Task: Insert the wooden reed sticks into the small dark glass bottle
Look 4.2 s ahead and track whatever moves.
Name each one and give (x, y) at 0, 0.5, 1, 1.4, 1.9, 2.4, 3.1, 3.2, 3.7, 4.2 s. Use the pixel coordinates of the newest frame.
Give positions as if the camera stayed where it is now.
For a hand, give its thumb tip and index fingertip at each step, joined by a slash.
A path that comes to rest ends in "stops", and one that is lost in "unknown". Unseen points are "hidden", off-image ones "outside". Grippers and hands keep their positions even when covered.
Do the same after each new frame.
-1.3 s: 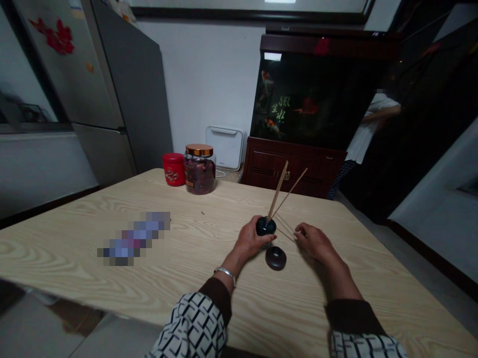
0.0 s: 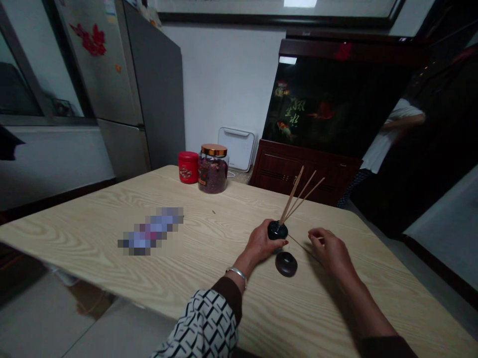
small dark glass bottle: (277, 232) (277, 231) (277, 231) (277, 232) (277, 231) (279, 232) (277, 215) stops
wooden reed stick: (312, 256) (313, 255) (325, 233) (338, 202) (309, 194) (290, 194) hidden hidden hidden hidden
left hand: (287, 243)/(277, 224) (287, 243)/(277, 225) (287, 243)/(277, 224) (287, 243)/(277, 225) (287, 243)/(277, 225) (284, 249)/(271, 215) (268, 234)/(270, 221) (267, 235)/(271, 225) (287, 224)/(282, 186) (298, 230)/(286, 151)
right hand: (310, 235)/(308, 235) (313, 250)/(312, 254) (324, 232)/(324, 230) (326, 208)/(327, 207) (298, 206)/(298, 207) (274, 238)/(278, 225) (282, 224)/(286, 221) (288, 230)/(289, 229) (348, 222)/(337, 190) (442, 224)/(410, 163)

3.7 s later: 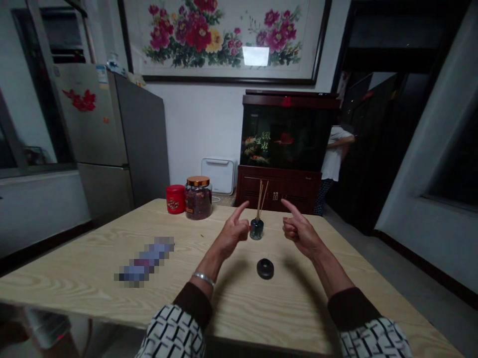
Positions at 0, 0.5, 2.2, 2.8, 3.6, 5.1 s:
small dark glass bottle: (256, 229) (256, 229) (255, 238) stops
round dark brown lid: (265, 268) (265, 268) (265, 268) (265, 268) (262, 221) (255, 229)
wooden reed stick: hidden hidden (265, 203) (289, 254) hidden hidden
wooden reed stick: hidden hidden (264, 204) (285, 252) hidden hidden
wooden reed stick: hidden hidden (266, 204) (286, 253) hidden hidden
wooden reed stick: hidden hidden (263, 203) (287, 253) hidden hidden
wooden reed stick: hidden hidden (263, 202) (287, 253) hidden hidden
wooden reed stick: hidden hidden (265, 202) (287, 253) hidden hidden
left hand: (252, 229)/(249, 204) (240, 224)/(239, 185) (260, 247)/(255, 233) stops
right hand: (286, 221)/(283, 202) (304, 212)/(299, 184) (255, 214)/(252, 222) (289, 255)/(291, 257) (260, 221)/(263, 213) (257, 220)/(259, 215)

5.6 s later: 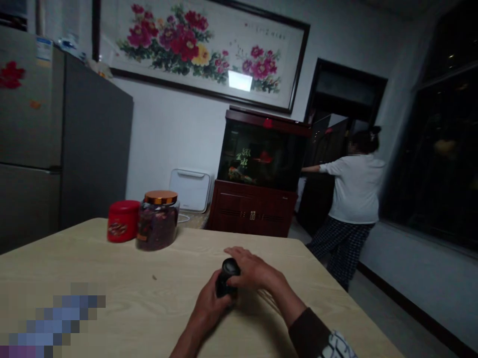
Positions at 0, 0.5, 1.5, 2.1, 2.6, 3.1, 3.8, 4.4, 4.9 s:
left hand: (235, 293)/(232, 272) (235, 297)/(232, 273) (234, 296)/(229, 272) (234, 297)/(229, 272) (216, 295)/(212, 270) (228, 244)/(217, 296) (199, 256)/(192, 316) (228, 287)/(218, 276) (237, 290)/(229, 274)
right hand: (227, 284)/(225, 251) (231, 286)/(229, 254) (226, 277)/(228, 258) (227, 289)/(230, 260) (229, 292)/(237, 263) (307, 239)/(301, 282) (296, 247)/(296, 294) (254, 269)/(256, 285) (220, 269)/(235, 262)

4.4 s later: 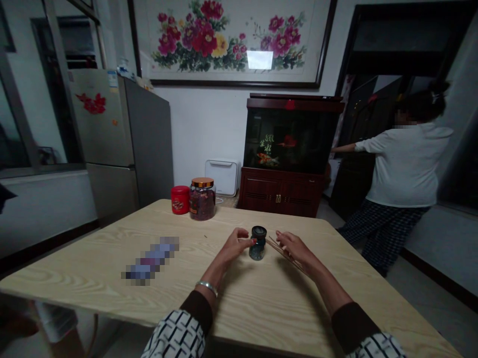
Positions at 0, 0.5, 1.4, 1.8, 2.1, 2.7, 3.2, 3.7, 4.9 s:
round dark brown lid: (258, 232) (257, 229) (258, 230) (259, 225) (274, 227) (277, 273) stops
wooden reed stick: hidden hidden hidden hidden hidden hidden hidden (292, 247) (267, 215)
left hand: (257, 239)/(249, 234) (264, 247)/(258, 237) (263, 250)/(259, 237) stops
right hand: (276, 229)/(278, 242) (250, 230)/(262, 228) (254, 236)/(259, 228) (264, 232)/(252, 223) (269, 234)/(270, 223) (291, 254)/(293, 256) (292, 258)/(293, 258) (292, 247)/(294, 250) (264, 224)/(265, 226)

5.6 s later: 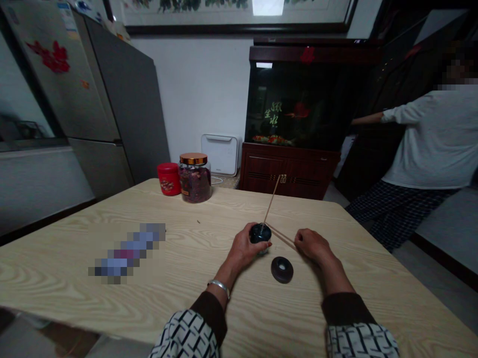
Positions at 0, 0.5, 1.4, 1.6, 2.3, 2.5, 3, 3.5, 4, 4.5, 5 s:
wooden reed stick: hidden (297, 238) (291, 193) (275, 196) (271, 199) stops
wooden reed stick: hidden hidden hidden hidden hidden hidden (302, 252) (322, 196) (295, 189) (279, 199) (279, 199)
right hand: (298, 240)/(297, 243) (295, 236)/(293, 238) (282, 204)/(283, 203) (270, 209)/(271, 209) (292, 244)/(291, 244) (293, 244)/(292, 245) (292, 241)/(291, 244) (318, 201)/(319, 202) (289, 194)/(291, 195) (281, 220)/(282, 223) (293, 244)/(292, 246)

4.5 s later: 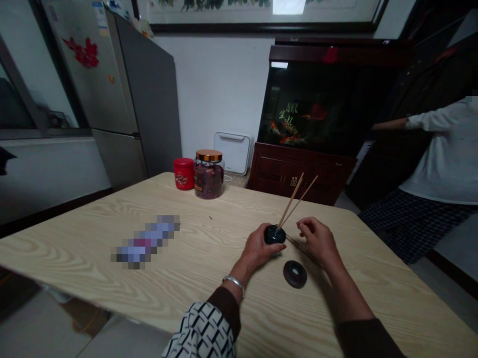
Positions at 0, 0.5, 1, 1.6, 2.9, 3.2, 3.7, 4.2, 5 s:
wooden reed stick: hidden (315, 257) (310, 240) (326, 197) (296, 202) stops
wooden reed stick: hidden hidden hidden hidden (314, 259) (314, 255) (347, 194) (310, 192) (298, 202)
right hand: (298, 223)/(297, 227) (307, 249)/(305, 251) (313, 239)/(309, 240) (325, 197)/(328, 197) (310, 253)/(307, 256) (311, 250)/(309, 254) (335, 201)/(336, 198) (302, 202)/(302, 200) (314, 259)/(311, 263)

